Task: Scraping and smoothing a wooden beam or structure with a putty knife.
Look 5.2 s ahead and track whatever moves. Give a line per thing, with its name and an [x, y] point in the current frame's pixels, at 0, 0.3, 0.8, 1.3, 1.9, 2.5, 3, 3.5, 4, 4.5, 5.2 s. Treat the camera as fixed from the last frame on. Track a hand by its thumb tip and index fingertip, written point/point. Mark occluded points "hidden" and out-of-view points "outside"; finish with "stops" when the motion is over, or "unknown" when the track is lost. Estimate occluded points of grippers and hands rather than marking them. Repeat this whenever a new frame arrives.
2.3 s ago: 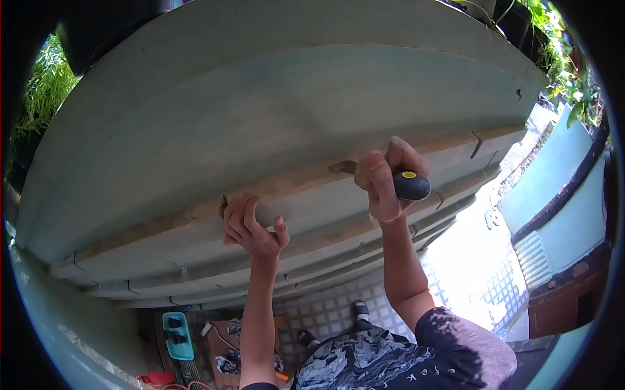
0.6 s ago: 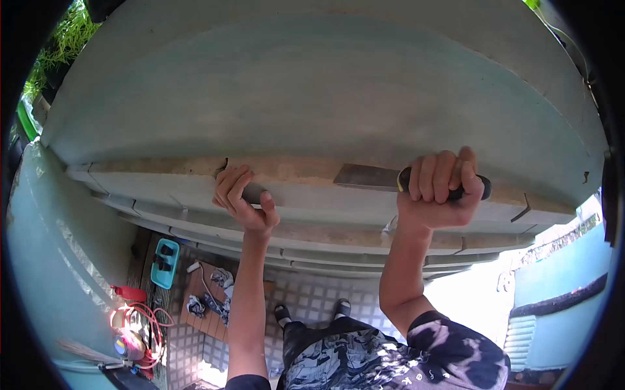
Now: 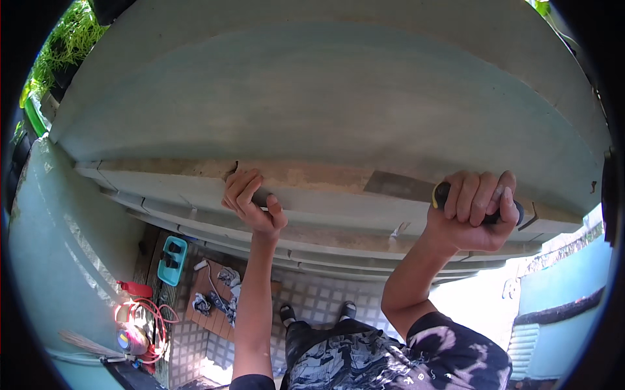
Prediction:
putty knife with black and yellow handle: [441, 197] [419, 194] [412, 216] [380, 228] [448, 321] [270, 225] [256, 214] [233, 205] [214, 212] [223, 208] [221, 232]
left hand: [272, 196]/[259, 178] [274, 195]/[260, 177] [274, 194]/[261, 177] [282, 199]/[265, 180] [309, 206]/[307, 174] [231, 193]/[227, 171] [239, 197]/[238, 174] [242, 201]/[236, 179] [241, 200]/[242, 179] [240, 198]/[241, 176] [242, 199]/[240, 174]
right hand: [498, 188]/[485, 203] [477, 189]/[465, 205] [472, 231]/[459, 241] [427, 256]/[417, 265] [447, 384]/[453, 364] [284, 260]/[280, 271] [265, 254]/[262, 257] [236, 241]/[238, 245] [201, 247]/[219, 255] [231, 229]/[229, 236] [222, 250]/[231, 260]

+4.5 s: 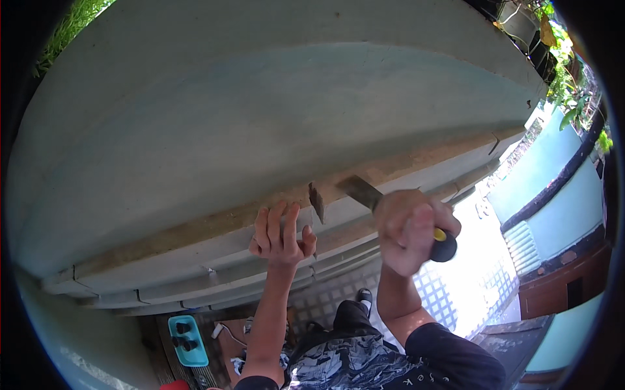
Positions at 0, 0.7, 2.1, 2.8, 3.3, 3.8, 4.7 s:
putty knife with black and yellow handle: [393, 214] [412, 229] [490, 190] [481, 193] [464, 185] [457, 177] [479, 186]
left hand: [302, 226]/[292, 204] [304, 227]/[291, 202] [435, 197]/[416, 163] [345, 215]/[329, 194] [352, 209]/[334, 186] [356, 212]/[336, 187] [371, 205]/[360, 187]
right hand: [436, 213]/[412, 231] [443, 230]/[436, 241] [517, 193]/[508, 201] [523, 205]/[505, 219] [501, 192]/[485, 207] [499, 174]/[485, 195] [521, 184]/[509, 197]

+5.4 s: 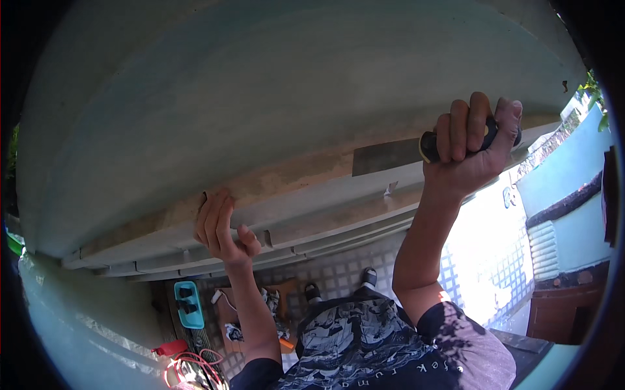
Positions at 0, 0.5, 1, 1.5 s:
putty knife with black and yellow handle: [434, 147] [423, 140] [429, 140] [426, 148]
right hand: [517, 108]/[499, 112] [500, 90]/[485, 95] [507, 96]/[488, 111] [507, 113]/[490, 123]

